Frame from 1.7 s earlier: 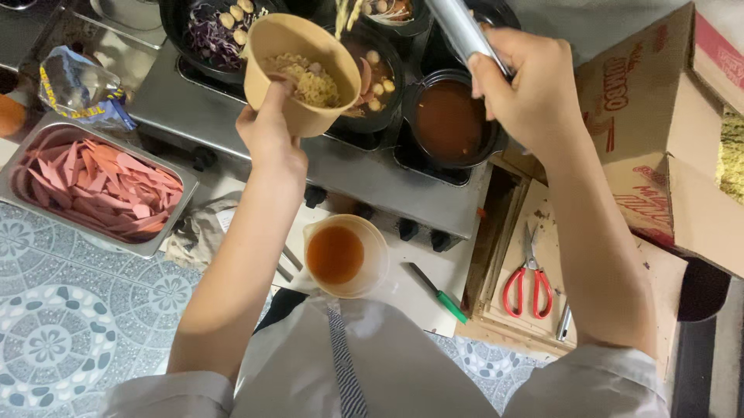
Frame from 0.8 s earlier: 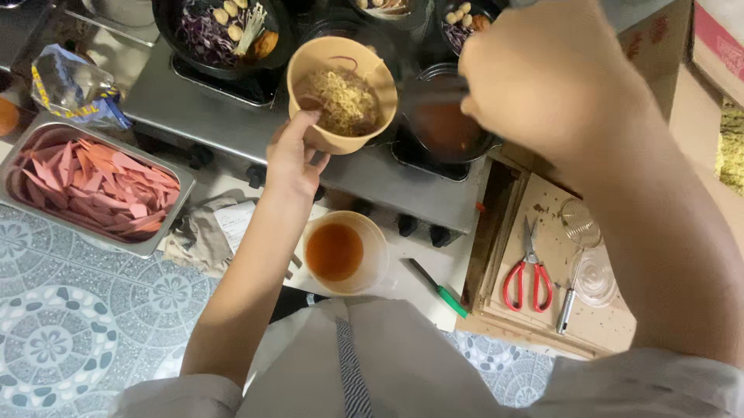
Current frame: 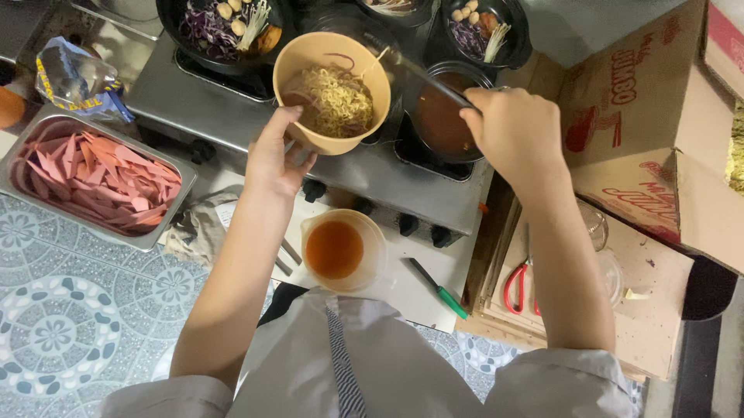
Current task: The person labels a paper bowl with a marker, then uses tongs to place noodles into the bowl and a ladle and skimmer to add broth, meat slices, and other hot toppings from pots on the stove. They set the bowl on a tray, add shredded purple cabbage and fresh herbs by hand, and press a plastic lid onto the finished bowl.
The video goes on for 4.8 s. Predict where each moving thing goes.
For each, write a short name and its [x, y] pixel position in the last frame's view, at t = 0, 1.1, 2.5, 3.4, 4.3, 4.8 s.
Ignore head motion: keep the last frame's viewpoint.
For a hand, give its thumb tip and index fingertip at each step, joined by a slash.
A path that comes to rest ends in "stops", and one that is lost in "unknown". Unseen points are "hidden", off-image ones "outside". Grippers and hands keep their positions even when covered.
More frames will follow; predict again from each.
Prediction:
brown paper bowl: [331, 92] [280, 105] [269, 115] [290, 121] [299, 108] [324, 98]
metal tongs: [428, 79] [416, 77] [402, 58] [375, 61] [478, 26] [410, 94]
left hand: [292, 112]/[292, 109] [254, 137]/[254, 132] [249, 155]/[249, 150] [268, 156]/[265, 147] [284, 128]/[275, 126] [300, 130]/[300, 125]
right hand: [465, 112]/[471, 101] [446, 96]/[471, 96] [425, 77]/[440, 65] [405, 89]/[409, 92] [499, 58]/[490, 65] [447, 121]/[459, 101]

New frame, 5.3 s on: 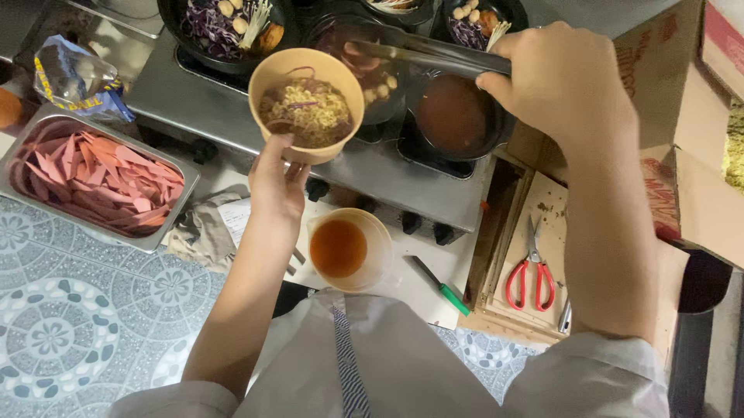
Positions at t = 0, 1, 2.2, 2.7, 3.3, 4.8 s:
brown paper bowl: [306, 104] [267, 119] [400, 184] [492, 256] [490, 250] [288, 144]
metal tongs: [442, 55] [388, 94] [507, 198] [553, 264] [565, 258] [565, 258]
wire skimmer: [565, 313] [565, 313] [565, 313] [565, 313] [725, 354] [364, 66]
left hand: [285, 138]/[282, 136] [249, 153]/[253, 150] [364, 219]/[365, 208] [465, 274]/[460, 260] [466, 265]/[459, 256] [264, 183]/[263, 170]
right hand: [484, 82]/[502, 59] [411, 106]/[416, 100] [491, 252]/[493, 243] [540, 281]/[552, 280] [582, 294]/[585, 294] [434, 119]/[444, 103]

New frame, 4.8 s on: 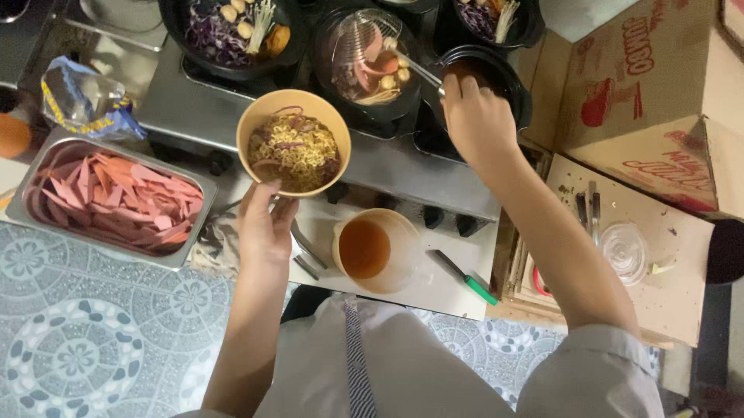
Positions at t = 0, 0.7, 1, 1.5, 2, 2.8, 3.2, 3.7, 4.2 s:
brown paper bowl: [293, 143] [296, 148] [298, 146] [296, 148] [290, 145] [288, 142] [296, 135] [304, 113] [316, 80]
wire skimmer: [378, 46] [396, 62] [386, 76] [389, 74] [375, 88] [358, 79] [383, 78] [404, 52] [423, 29]
left hand: [272, 187]/[269, 173] [276, 189]/[273, 176] [276, 187]/[274, 174] [275, 187]/[274, 176] [271, 184]/[269, 175] [271, 180]/[274, 175] [281, 171]/[275, 163] [290, 144]/[277, 138] [306, 109]/[292, 104]
right hand: [445, 103]/[454, 86] [464, 103]/[473, 129] [429, 128]/[431, 149] [439, 127]/[448, 144] [422, 134]/[416, 155] [402, 130]/[394, 147] [435, 130]/[420, 146] [467, 111]/[448, 130] [509, 102]/[482, 123]

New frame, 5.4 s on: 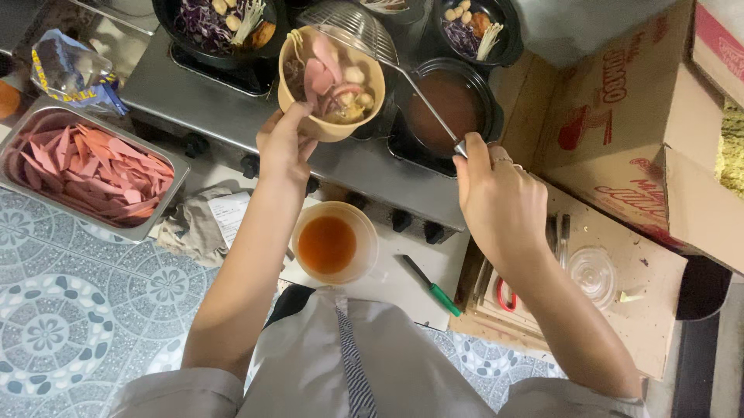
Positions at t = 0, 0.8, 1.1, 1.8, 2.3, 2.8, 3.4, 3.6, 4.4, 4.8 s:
brown paper bowl: [331, 84] [344, 115] [351, 131] [354, 127] [354, 147] [342, 124] [278, 135] [279, 139] [294, 145] [295, 146]
wire skimmer: [378, 53] [375, 62] [396, 59] [410, 53] [388, 74] [418, 51] [361, 43] [347, 58] [374, 57] [350, 71]
left hand: [305, 107]/[302, 102] [289, 109]/[297, 112] [296, 117]/[305, 124] [303, 117]/[310, 123] [303, 124]/[315, 127] [293, 128]/[303, 130] [249, 163]/[253, 157] [253, 168]/[252, 160] [267, 171]/[274, 173] [267, 169]/[275, 171]
right hand: [456, 163]/[471, 142] [454, 142]/[438, 149] [469, 140]/[450, 148] [498, 144]/[479, 141] [471, 150]/[454, 155] [505, 147]/[489, 137] [408, 103]/[419, 96] [398, 118]/[406, 103] [438, 91]/[447, 100] [404, 112]/[409, 135]

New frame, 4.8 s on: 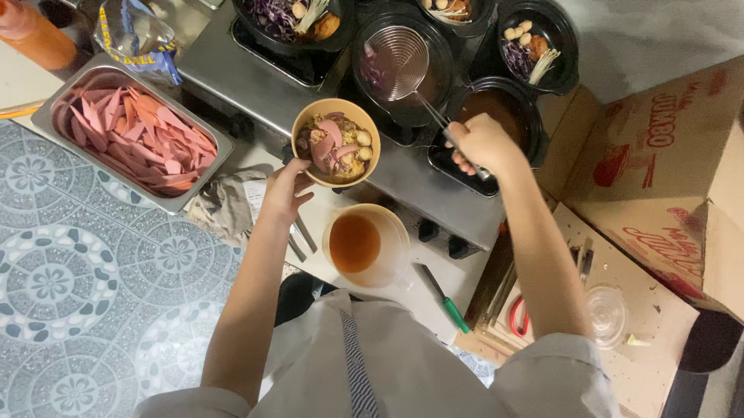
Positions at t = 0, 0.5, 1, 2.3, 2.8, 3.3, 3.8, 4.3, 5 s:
brown paper bowl: [335, 142] [336, 142] [341, 104] [367, 83] [325, 113] [321, 134] [325, 134] stops
wire skimmer: [405, 77] [411, 79] [468, 45] [430, 68] [458, 47] [428, 73] [407, 77] [413, 73] [351, 139]
left hand: [305, 161]/[311, 164] [303, 164]/[307, 165] [308, 128]/[311, 134] [330, 119]/[337, 119] [294, 149]/[303, 144] [295, 157]/[302, 160] [306, 164]/[306, 161] [305, 161]/[305, 158] [305, 157]/[307, 153]
right hand: [451, 126]/[452, 150] [455, 139]/[440, 159] [519, 122]/[495, 140] [497, 167]/[500, 152] [490, 126]/[489, 123] [492, 114]/[500, 123] [460, 133]/[448, 152] [472, 160]/[455, 173] [413, 216]/[420, 200]

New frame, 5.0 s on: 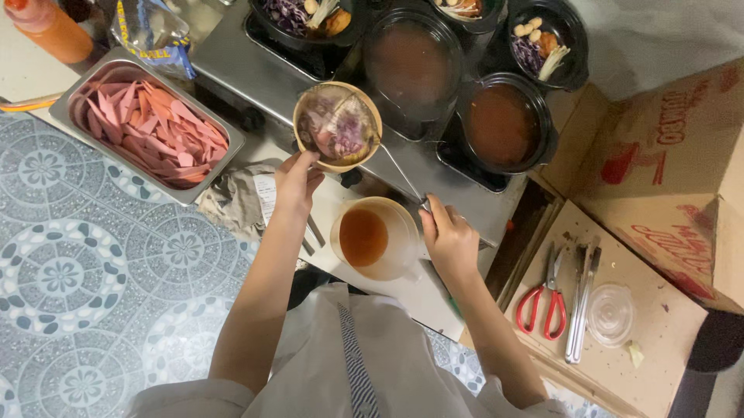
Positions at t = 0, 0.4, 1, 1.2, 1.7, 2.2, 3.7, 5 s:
brown paper bowl: [337, 125] [342, 118] [497, 203] [535, 252] [520, 305] [515, 327] outside outside
wire skimmer: [363, 134] [379, 130] [638, 283] [646, 335] [642, 329] [642, 329] hidden hidden
clear plastic lid: [610, 313] [610, 313] [610, 313] [610, 313] [610, 313] [595, 326] outside outside
left hand: [315, 152]/[317, 149] [310, 149]/[313, 145] [441, 216]/[442, 207] [479, 262]/[479, 251] [472, 304]/[470, 298] [467, 316]/[471, 306] outside outside
right hand: [422, 212]/[429, 196] [433, 227]/[439, 212] [551, 341]/[523, 336] [585, 358]/[572, 353] [567, 326]/[594, 329] [577, 353]/[588, 347] outside outside

